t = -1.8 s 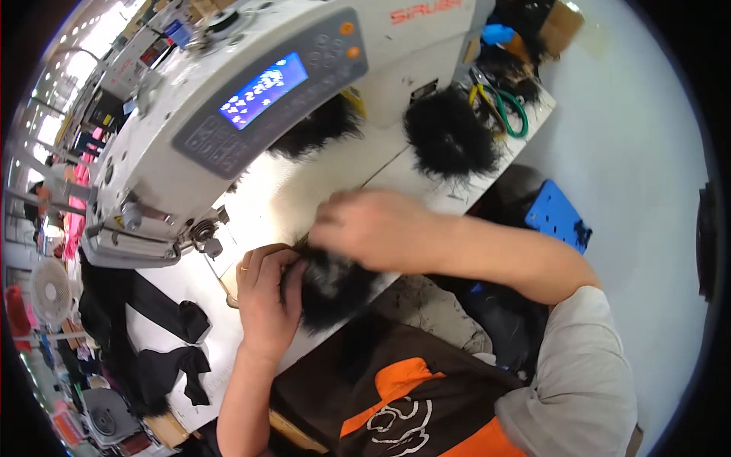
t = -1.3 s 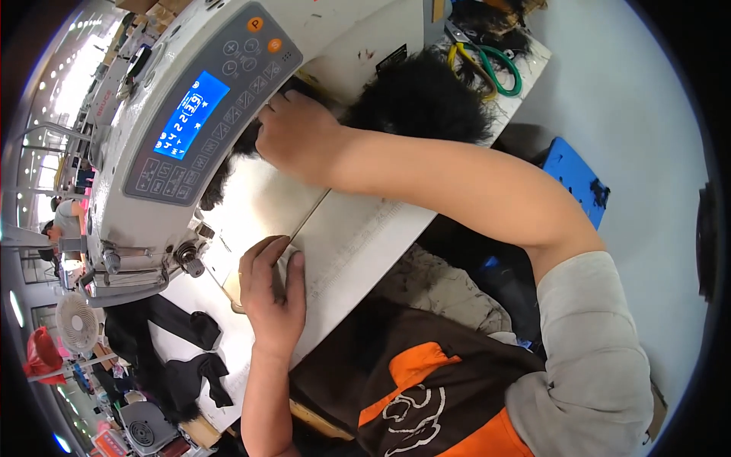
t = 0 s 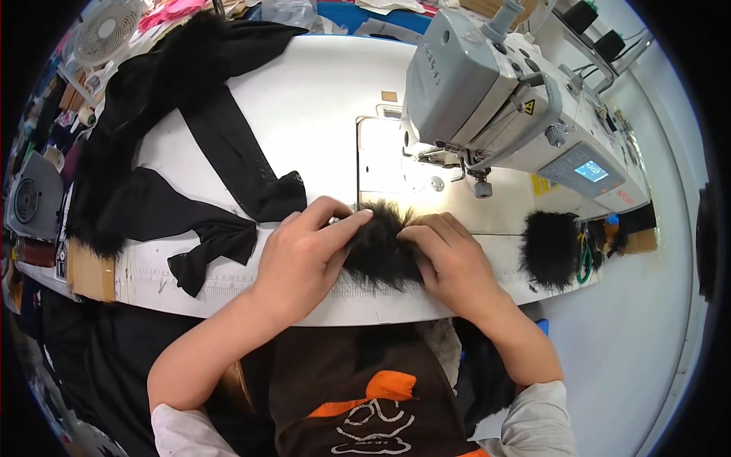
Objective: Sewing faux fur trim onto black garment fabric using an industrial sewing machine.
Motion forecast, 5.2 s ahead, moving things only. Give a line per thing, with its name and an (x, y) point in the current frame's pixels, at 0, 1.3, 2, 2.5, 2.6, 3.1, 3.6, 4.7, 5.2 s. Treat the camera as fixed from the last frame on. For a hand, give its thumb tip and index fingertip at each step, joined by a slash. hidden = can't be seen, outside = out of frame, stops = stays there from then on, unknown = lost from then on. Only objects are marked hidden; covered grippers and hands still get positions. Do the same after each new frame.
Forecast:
black faux fur trim piece: (383, 249) (403, 252) (401, 253) (401, 256) (402, 256) (403, 250) (400, 250) (393, 258) (395, 246)
left hand: (339, 245)/(365, 216) (373, 229)/(384, 205) (377, 223)/(390, 208) (379, 222)/(387, 211) (380, 221)/(388, 210) (373, 221)/(383, 208) (370, 220)/(383, 206) (379, 217)/(384, 205) (381, 197)/(384, 182)
right hand: (419, 251)/(407, 236) (401, 223)/(401, 210) (407, 223)/(399, 210) (404, 223)/(405, 208) (407, 223)/(407, 209) (411, 214)/(408, 202) (408, 215)/(412, 209) (408, 218)/(408, 206) (416, 215)/(415, 201)

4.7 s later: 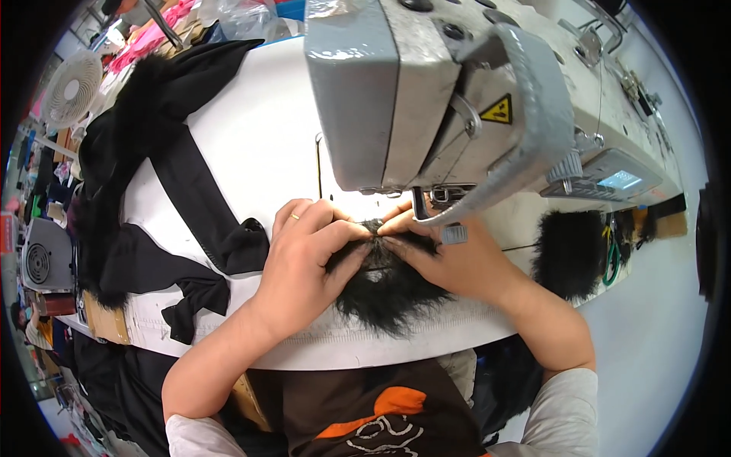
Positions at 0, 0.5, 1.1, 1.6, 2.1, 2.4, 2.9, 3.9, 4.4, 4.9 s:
black faux fur trim piece: (386, 286) (394, 264) (404, 255) (405, 250) (403, 250) (401, 253) (392, 281) (573, 252) stops
black faux fur trim piece: hidden hidden hidden hidden hidden hidden hidden (391, 129) (468, 220) (341, 294)
left hand: (358, 250)/(359, 237) (362, 223)/(361, 206) (363, 212)/(361, 201) (364, 203)/(359, 195) (363, 205)/(357, 196) (364, 216)/(355, 208) (364, 248)/(364, 236) (359, 255)/(377, 240) (383, 265)/(380, 238) (183, 278)/(207, 260)
right hand: (396, 243)/(395, 229) (413, 229)/(412, 211) (428, 213)/(408, 200) (432, 211)/(407, 191) (422, 214)/(406, 190) (414, 216)/(403, 205) (397, 252)/(396, 225) (417, 143)/(415, 132) (443, 243)/(441, 227) (420, 305)/(411, 281)

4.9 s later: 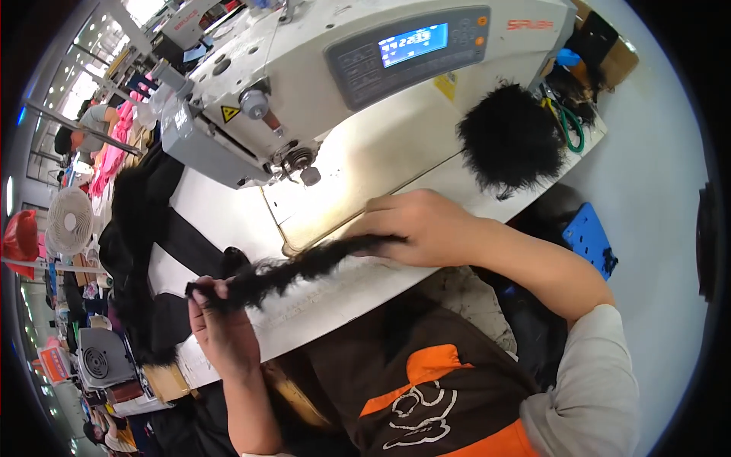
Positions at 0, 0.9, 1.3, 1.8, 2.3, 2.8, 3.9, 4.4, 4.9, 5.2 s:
black faux fur trim piece: (299, 267) (333, 266) (340, 249) (346, 249) (344, 252) (346, 254) (349, 231) (350, 225) (345, 224) (349, 246)
left hand: (194, 299)/(206, 281) (288, 247)/(289, 221) (306, 232)/(311, 210) (308, 233)/(307, 210) (307, 226)/(300, 221) (310, 226)/(305, 220) (305, 207)/(297, 204) (301, 201)/(295, 198) (302, 200)/(292, 201) (314, 225)/(306, 220)
right hand: (371, 252)/(349, 235) (346, 222)/(326, 209) (352, 204)/(327, 196) (339, 209)/(335, 200) (336, 213)/(340, 201) (338, 213)/(344, 202) (362, 196)/(345, 193) (357, 189)/(350, 182) (353, 187)/(339, 181) (339, 205)/(338, 194)

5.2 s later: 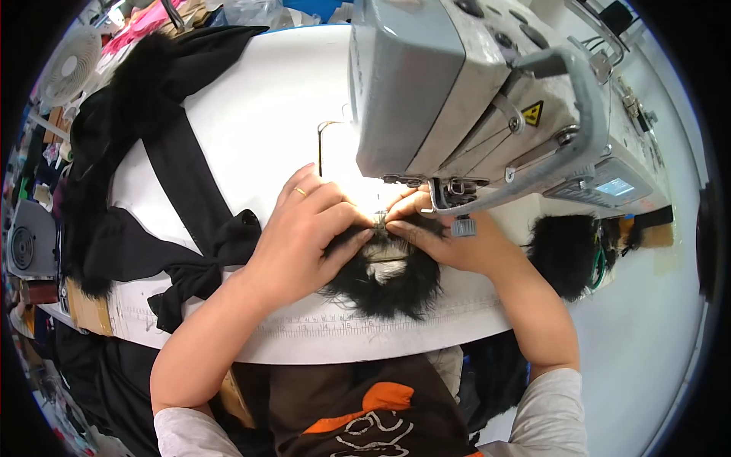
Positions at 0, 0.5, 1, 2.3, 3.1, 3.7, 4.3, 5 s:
black faux fur trim piece: (386, 274) (387, 278) (383, 257) (383, 250) (382, 253) (385, 247) (377, 336) (342, 395)
left hand: (361, 233)/(356, 223) (362, 236)/(361, 223) (359, 213)/(343, 208) (340, 215)/(355, 210) (357, 201)/(349, 198) (359, 197)/(346, 196) (348, 306)/(351, 299) (314, 370)/(307, 348)
right hand: (393, 224)/(396, 210) (391, 230)/(389, 210) (403, 226)/(406, 204) (407, 217)/(409, 202) (412, 207)/(397, 189) (431, 220)/(413, 210) (388, 296)/(382, 275) (377, 396)/(375, 390)

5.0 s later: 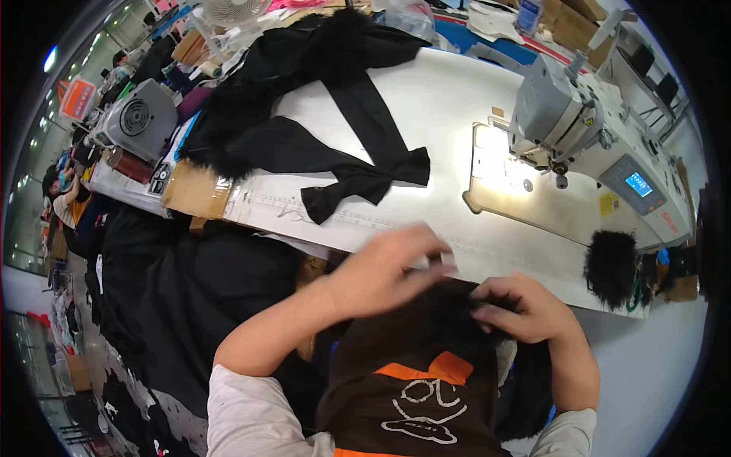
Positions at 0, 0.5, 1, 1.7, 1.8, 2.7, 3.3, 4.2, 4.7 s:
black faux fur trim piece: (445, 314) (478, 226) (466, 206) (407, 192) (407, 193) (389, 168) (398, 119) (370, 172) (364, 184)
left hand: (443, 273)/(443, 254) (399, 187)/(384, 183) (402, 202)/(402, 203) (355, 164)/(374, 149) (365, 176)/(389, 163) (349, 162)/(347, 150) (351, 169)/(351, 162) (364, 169)/(368, 167) (345, 144)/(356, 115)
right hand: (476, 316)/(473, 315) (512, 220)/(496, 221) (462, 198)/(452, 198) (412, 170)/(410, 169) (412, 168)/(409, 166) (398, 141)/(393, 143) (405, 109)/(396, 113) (384, 216)/(381, 209) (392, 218)/(385, 201)

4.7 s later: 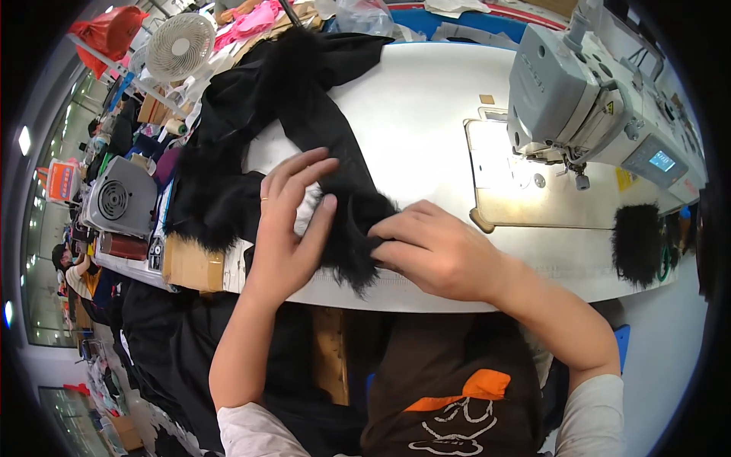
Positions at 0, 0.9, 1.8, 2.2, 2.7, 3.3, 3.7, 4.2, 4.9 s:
black faux fur trim piece: (356, 234) (374, 238) (452, 238) (533, 248) (507, 243) (473, 192) (476, 195) (446, 171) (431, 164)
black long-sleeved garment: (265, 114) (280, 119) (346, 92) (484, 128) (440, 127) (408, 109) (411, 99) (362, 112) (339, 105)
left hand: (324, 194)/(326, 157) (368, 280)/(359, 256) (447, 305)/(463, 283) (506, 300)/(520, 283) (474, 282)/(475, 270) (449, 259)/(460, 231) (471, 256)/(480, 240) (429, 221)/(438, 202) (447, 213)/(453, 186)
right hand: (396, 263)/(384, 250) (401, 271)/(400, 256) (486, 303)/(493, 287) (543, 302)/(546, 287) (509, 280)/(508, 263) (495, 243)/(486, 227) (513, 245)/(503, 236) (505, 242)/(485, 218) (513, 184)/(511, 185)

